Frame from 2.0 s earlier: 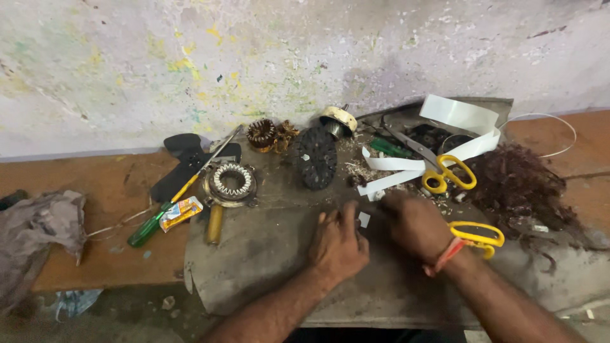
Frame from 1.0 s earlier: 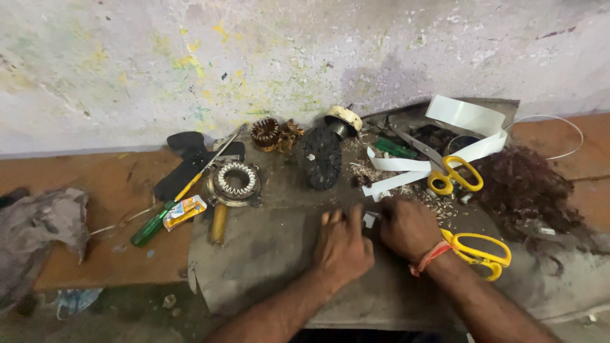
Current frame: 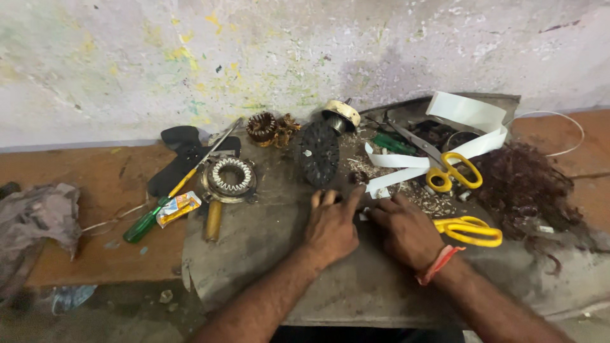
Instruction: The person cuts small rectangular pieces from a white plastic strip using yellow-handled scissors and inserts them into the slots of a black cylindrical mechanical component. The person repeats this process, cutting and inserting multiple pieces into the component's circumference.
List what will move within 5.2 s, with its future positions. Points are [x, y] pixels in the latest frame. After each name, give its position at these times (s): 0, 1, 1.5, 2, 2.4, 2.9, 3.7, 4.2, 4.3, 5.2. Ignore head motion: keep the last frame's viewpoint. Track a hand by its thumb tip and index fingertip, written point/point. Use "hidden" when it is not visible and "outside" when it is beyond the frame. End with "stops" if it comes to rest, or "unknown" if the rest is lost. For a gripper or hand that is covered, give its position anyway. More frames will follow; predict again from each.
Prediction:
small yellow-handled scissors: [446, 227] [445, 228] [450, 223] [464, 219] stops
small white plastic piece: [363, 216] [364, 218] [365, 214] [379, 191] [363, 121] [352, 111] [347, 123] [342, 122] [341, 123] [321, 145]
left hand: [349, 225]/[360, 186] [348, 222]/[355, 189] [362, 219]/[360, 195] [370, 191]/[369, 168] [352, 133]/[352, 105] [347, 115]/[345, 107] [341, 123]/[340, 118] [334, 120]/[333, 117] [335, 119]/[334, 117] [313, 112]/[327, 118]
right hand: [386, 235]/[369, 214] [389, 232]/[369, 216] [400, 246]/[379, 229] [391, 192]/[389, 191] [368, 127]/[368, 129] [358, 117]/[358, 113] [351, 130]/[353, 121] [340, 127]/[343, 112] [340, 127]/[342, 114] [324, 155]/[329, 146]

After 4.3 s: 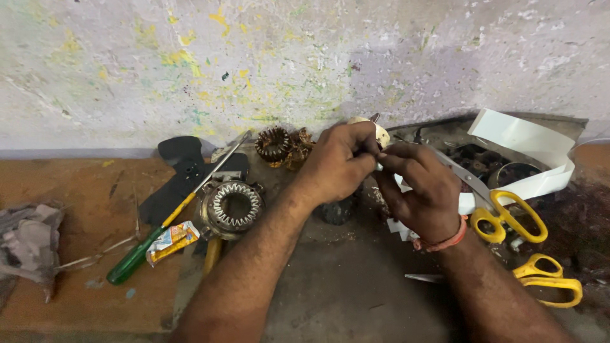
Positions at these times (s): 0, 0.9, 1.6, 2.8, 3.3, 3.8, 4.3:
black slotted cylindrical stator: [336, 204] [338, 187] [348, 193] [347, 195] [347, 194] stops
small white plastic piece: [378, 166] [349, 187] [358, 189] hidden hidden hidden [355, 184]
left hand: [370, 157]/[369, 155] [339, 140]/[356, 148] [365, 151]/[374, 156] [363, 152]/[375, 154] [364, 153]/[375, 156] [363, 153]/[376, 154] [356, 148]/[371, 145]
right hand: [378, 171]/[383, 157] [351, 199]/[359, 188] [365, 194]/[366, 187] [365, 200]/[367, 192] [361, 193]/[362, 187] [359, 199]/[368, 187] [363, 195]/[368, 186]

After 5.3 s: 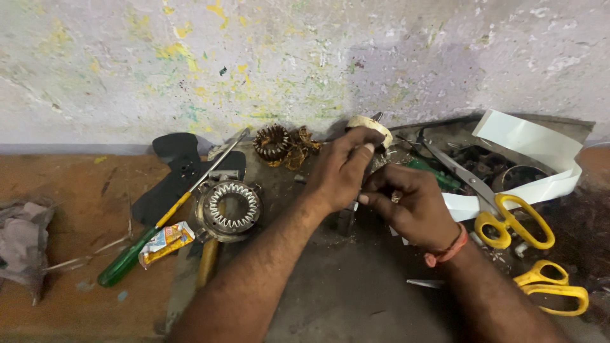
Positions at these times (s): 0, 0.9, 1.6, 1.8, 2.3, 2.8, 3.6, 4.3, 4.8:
black slotted cylindrical stator: [351, 198] [373, 195] [373, 196] [371, 196] [375, 192] [375, 193] [383, 185] stops
small white plastic piece: hidden [376, 188] [376, 188] [375, 188] [379, 182] [378, 182] [385, 175] [387, 173] hidden
left hand: [369, 144]/[380, 136] [362, 195]/[361, 179] [359, 201]/[368, 183] [359, 200]/[369, 182] [363, 199]/[370, 178] [377, 218]/[369, 181] [386, 208]/[371, 171] [392, 205]/[382, 175] [392, 204]/[388, 172]
right hand: [364, 199]/[371, 194] [393, 196]/[384, 162] [397, 194]/[387, 163] [394, 192]/[386, 161] [400, 193]/[388, 153] [398, 180]/[391, 155] [406, 186]/[393, 148] [408, 178]/[398, 145] [406, 173]/[401, 147]

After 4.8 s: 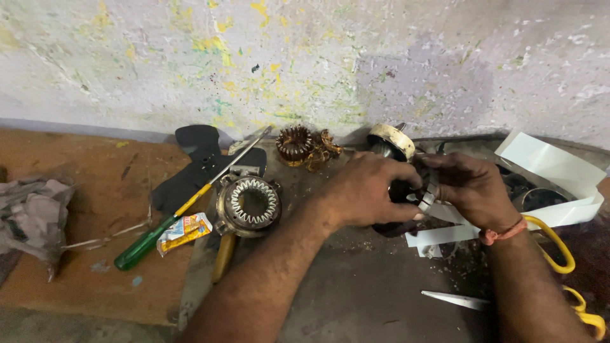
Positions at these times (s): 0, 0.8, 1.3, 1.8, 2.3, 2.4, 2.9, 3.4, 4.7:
black slotted cylindrical stator: [408, 195] [404, 195] [388, 185] [395, 186] [396, 184] [394, 184] [386, 181] [384, 183] [366, 180]
left hand: [419, 218]/[415, 185] [418, 221]/[411, 189] [387, 201]/[387, 175] [388, 206]/[390, 178] [395, 209]/[393, 184] [393, 208]/[390, 182] [381, 196]/[382, 176] [382, 196]/[383, 176] [352, 172]/[358, 157]
right hand: [431, 188]/[428, 162] [433, 195]/[423, 161] [409, 195]/[405, 151] [411, 188]/[411, 157] [411, 191]/[411, 156] [409, 186]/[414, 153] [404, 186]/[412, 173] [403, 186]/[409, 176] [382, 193]/[379, 164]

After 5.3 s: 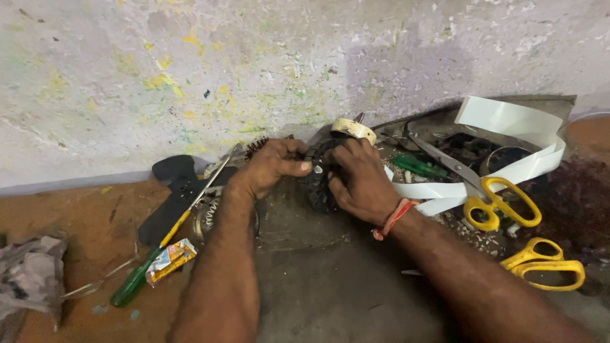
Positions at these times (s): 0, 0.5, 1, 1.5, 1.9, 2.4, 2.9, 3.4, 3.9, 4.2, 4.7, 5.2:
large yellow-handled scissors: [476, 182] [476, 182] [476, 182] [476, 182] [476, 182] [462, 186] [462, 244] [417, 261] [408, 254] stops
long white plastic strip: [536, 165] [536, 165] [530, 166] [520, 169] [441, 194] [526, 171] [521, 172] [522, 164] [520, 153] stops
left hand: [310, 169]/[315, 155] [310, 169]/[313, 156] [323, 145]/[313, 127] [374, 184]/[377, 158] [379, 182]/[382, 171] [374, 185]/[384, 166] [373, 172]/[380, 161] [373, 166]/[372, 150] [374, 165]/[372, 153] stops
right hand: [335, 180]/[330, 159] [331, 185]/[329, 158] [390, 190]/[389, 171] [389, 176]/[383, 173] [450, 128]/[453, 123] [458, 217]/[470, 184] [481, 290]/[480, 238] [432, 312]/[427, 255] [422, 301]/[415, 246] stops

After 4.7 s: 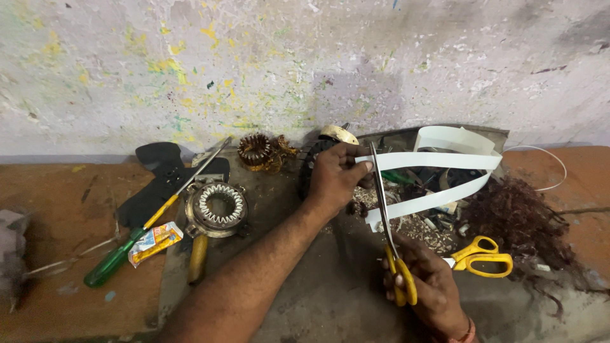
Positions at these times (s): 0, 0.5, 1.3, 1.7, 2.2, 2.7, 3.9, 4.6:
large yellow-handled scissors: [390, 240] [391, 241] [394, 242] [444, 198] [441, 193] [446, 202] stops
long white plastic strip: [478, 164] [478, 164] [486, 182] stops
small white plastic piece: hidden hidden [364, 162] [383, 182] [383, 222] [374, 258] stops
left hand: [370, 165]/[369, 156] [370, 165]/[370, 156] [370, 165]/[371, 154] [384, 179]/[385, 172] [378, 215]/[387, 213] [368, 252]/[369, 229] [367, 253]/[369, 242] [365, 256]/[372, 238]
right hand: [401, 278]/[395, 236] [402, 279]/[394, 239] [400, 271]/[398, 240] [442, 215]/[448, 210] [441, 209]/[446, 211] [385, 261]/[384, 246] [379, 260]/[376, 250] [380, 264]/[376, 254]

